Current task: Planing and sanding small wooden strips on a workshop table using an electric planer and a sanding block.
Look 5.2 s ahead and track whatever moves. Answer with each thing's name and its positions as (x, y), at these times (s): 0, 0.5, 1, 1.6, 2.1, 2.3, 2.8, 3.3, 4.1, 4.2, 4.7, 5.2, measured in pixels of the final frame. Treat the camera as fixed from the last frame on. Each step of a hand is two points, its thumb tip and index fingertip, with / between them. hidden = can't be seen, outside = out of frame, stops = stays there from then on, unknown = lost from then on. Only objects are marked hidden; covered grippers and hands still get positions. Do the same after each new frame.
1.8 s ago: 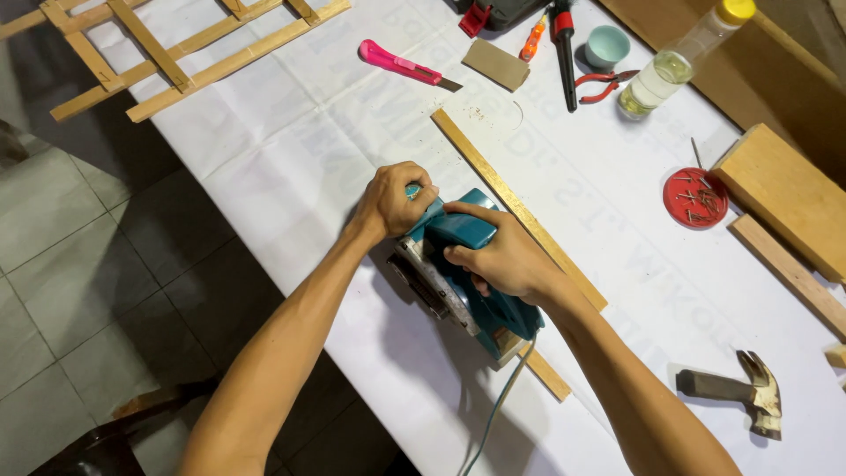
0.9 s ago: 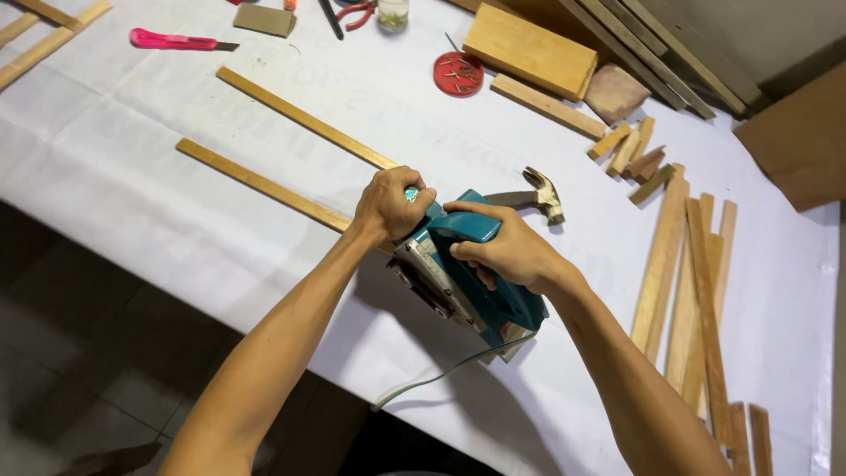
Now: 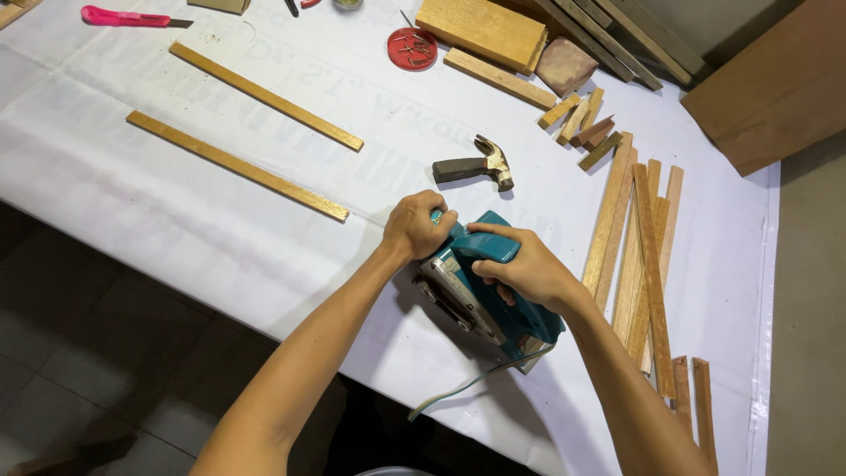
teal electric planer: (489, 291) (491, 297) (476, 281) (476, 281) (476, 281) (476, 281) (476, 281) (476, 281) (476, 281) (476, 281) (455, 275) (473, 286)
thin wooden strip: (238, 165) (238, 165) (238, 165) (235, 171) (246, 172) (256, 170) (259, 166) (260, 165) (227, 158) stops
left hand: (452, 215)/(442, 220) (454, 228)/(452, 208) (319, 223)/(327, 186) (196, 170)/(199, 161) (200, 154)/(197, 156) (207, 146)/(211, 151) (201, 147)/(211, 140) (197, 149)/(200, 116) (332, 181)/(353, 153) (362, 202)/(386, 176) (416, 233)/(436, 212) (438, 239)/(418, 228)
right hand: (476, 271)/(465, 230) (485, 265)/(498, 220) (374, 226)/(386, 182) (255, 189)/(261, 176) (263, 183)/(264, 177) (267, 175)/(268, 173) (252, 175)/(259, 161) (251, 170)/(260, 137) (379, 224)/(393, 201) (397, 240)/(413, 216) (437, 264)/(474, 222) (457, 283)/(478, 275)

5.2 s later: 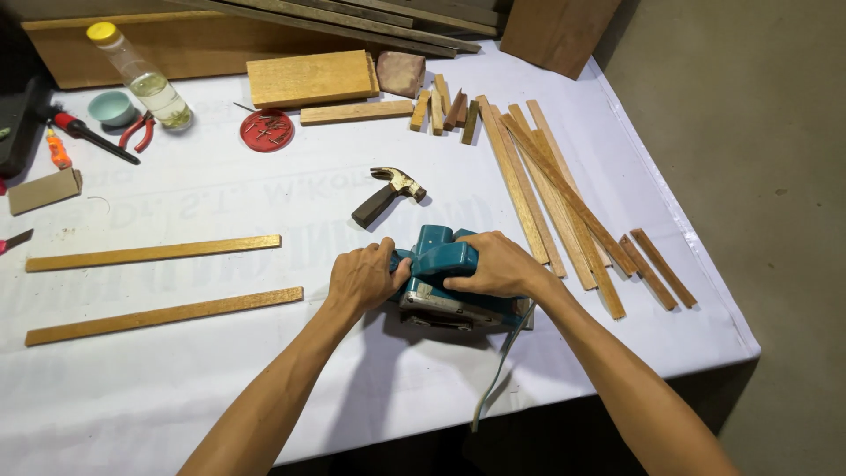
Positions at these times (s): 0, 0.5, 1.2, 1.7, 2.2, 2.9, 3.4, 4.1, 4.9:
teal electric planer: (456, 280) (468, 277) (337, 288) (244, 285) (237, 288) (82, 310) (106, 307) (354, 280) (299, 281)
left hand: (409, 261)/(385, 263) (412, 252)/(383, 252) (270, 277)/(244, 292) (185, 274)/(168, 280) (173, 272)/(165, 283) (3, 302)/outside (27, 295)/(16, 299) (290, 258)/(280, 264) (236, 265)/(225, 274)
right hand: (450, 287)/(460, 270) (466, 278)/(467, 255) (327, 288)/(323, 267) (225, 281)/(228, 261) (213, 292)/(214, 271) (24, 320)/(43, 299) (59, 314)/(67, 295) (336, 282)/(340, 267) (275, 285)/(281, 274)

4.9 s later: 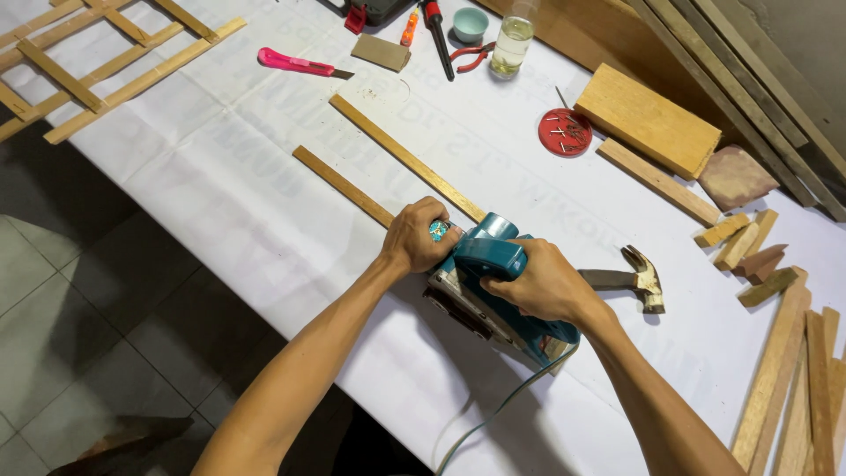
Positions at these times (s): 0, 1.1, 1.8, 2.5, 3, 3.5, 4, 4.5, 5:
teal electric planer: (494, 288) (341, 179) (338, 190) (507, 308) (550, 330) (507, 295) (442, 242) (345, 182) (292, 152)
left hand: (456, 231)/(440, 228) (313, 139)/(305, 139) (302, 150)/(293, 149) (469, 249)/(453, 245) (508, 272)/(492, 267) (466, 244)/(450, 242) (404, 198)/(391, 199) (316, 145)/(306, 144) (260, 114)/(253, 113)
right hand: (489, 285)/(494, 276) (321, 164)/(335, 163) (315, 182)/(327, 175) (510, 314)/(513, 299) (557, 342)/(558, 327) (508, 303)/(510, 288) (434, 242)/(440, 232) (328, 176)/(337, 167) (269, 142)/(280, 136)

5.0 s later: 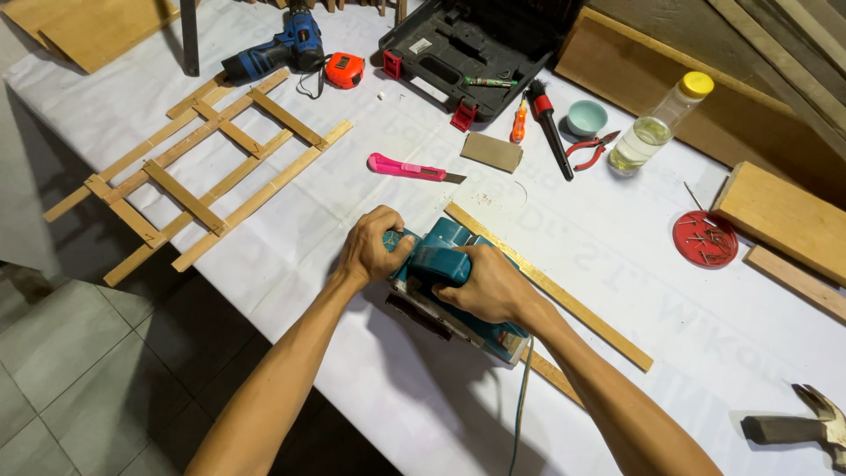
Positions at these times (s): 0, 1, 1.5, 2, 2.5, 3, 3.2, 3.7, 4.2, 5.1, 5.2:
teal electric planer: (452, 288) (658, 408) (668, 408) (606, 375) (532, 332) (463, 287) (451, 281) (453, 284) (552, 358) outside outside
left hand: (410, 240)/(397, 234) (647, 375)/(624, 361) (659, 376)/(638, 367) (581, 337)/(559, 330) (495, 288)/(478, 281) (416, 237)/(404, 233) (405, 231)/(394, 226) (408, 236)/(395, 231) (527, 307)/(509, 293) outside outside
right hand: (443, 293)/(446, 276) outside/(739, 463) outside/(747, 460) (658, 431)/(649, 404) (546, 358)/(541, 334) (448, 287)/(452, 271) (434, 278)/(439, 264) (434, 287)/(439, 267) (573, 402)/(576, 385) outside outside

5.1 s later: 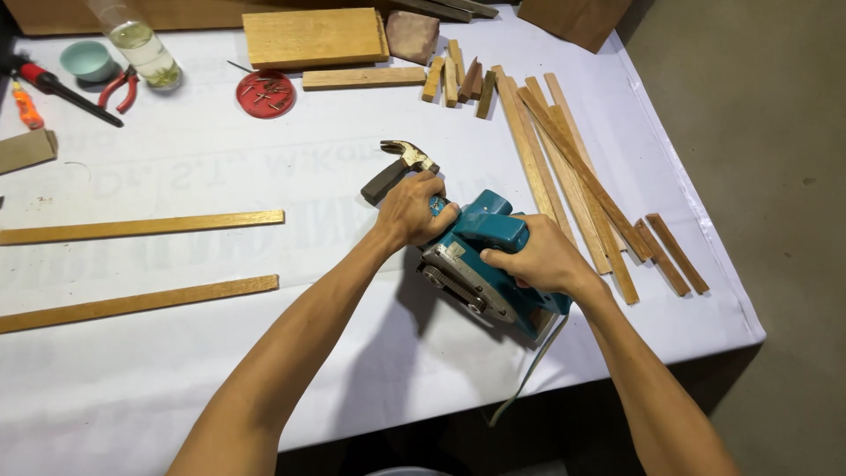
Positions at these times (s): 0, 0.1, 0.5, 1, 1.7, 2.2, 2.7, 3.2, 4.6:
teal electric planer: (486, 264) (489, 262) (483, 266) (463, 256) (526, 245) stops
thin wooden strip: (139, 303) (139, 303) (139, 303) (139, 303) (139, 303) (139, 303) (263, 270) (248, 261) (146, 284)
left hand: (453, 210)/(435, 205) (457, 206)/(440, 202) (450, 206)/(434, 208) (435, 206)/(430, 189) (384, 294)/(378, 257) (218, 336)/(196, 302) (121, 327)/(116, 316) (83, 308)/(79, 311) (36, 326)/(27, 278)
right hand: (486, 259)/(500, 259) (492, 255)/(505, 254) (481, 251)/(490, 241) (477, 237)/(497, 195) (436, 272)/(433, 245) (284, 316)/(271, 295) (197, 319)/(192, 300) (184, 304)/(172, 300) (141, 284)/(109, 247)

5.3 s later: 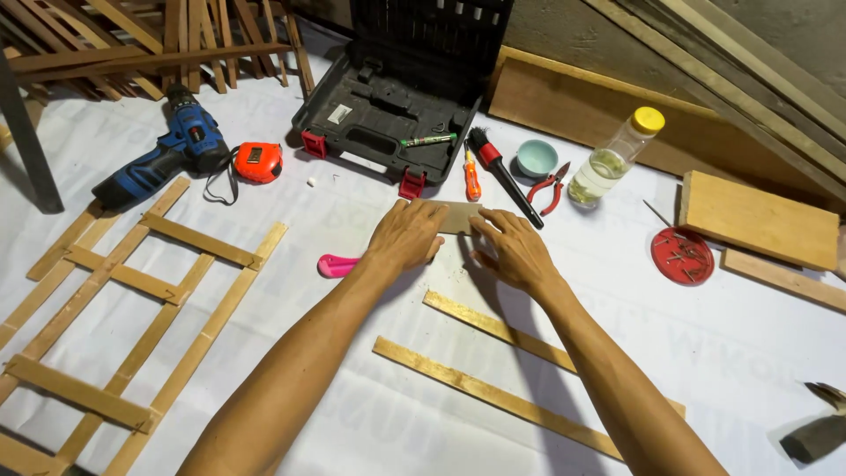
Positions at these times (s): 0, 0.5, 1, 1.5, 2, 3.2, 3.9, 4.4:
gray-brown sanding block: (456, 218) (455, 226) (471, 238) (510, 345) (551, 434) (612, 439) (560, 413) (506, 387)
left hand: (441, 241)/(441, 212) (447, 232)/(451, 194) (463, 249)/(474, 226) (506, 395)/(526, 354) (535, 463)/(561, 434) outside (581, 461)/(576, 441) (513, 424)/(510, 389)
right hand: (475, 255)/(473, 219) (473, 236)/(465, 208) (498, 245)/(489, 233) (541, 377)/(526, 362) (602, 475)/(567, 452) outside/(633, 455) (605, 437)/(584, 426) (536, 412)/(518, 386)

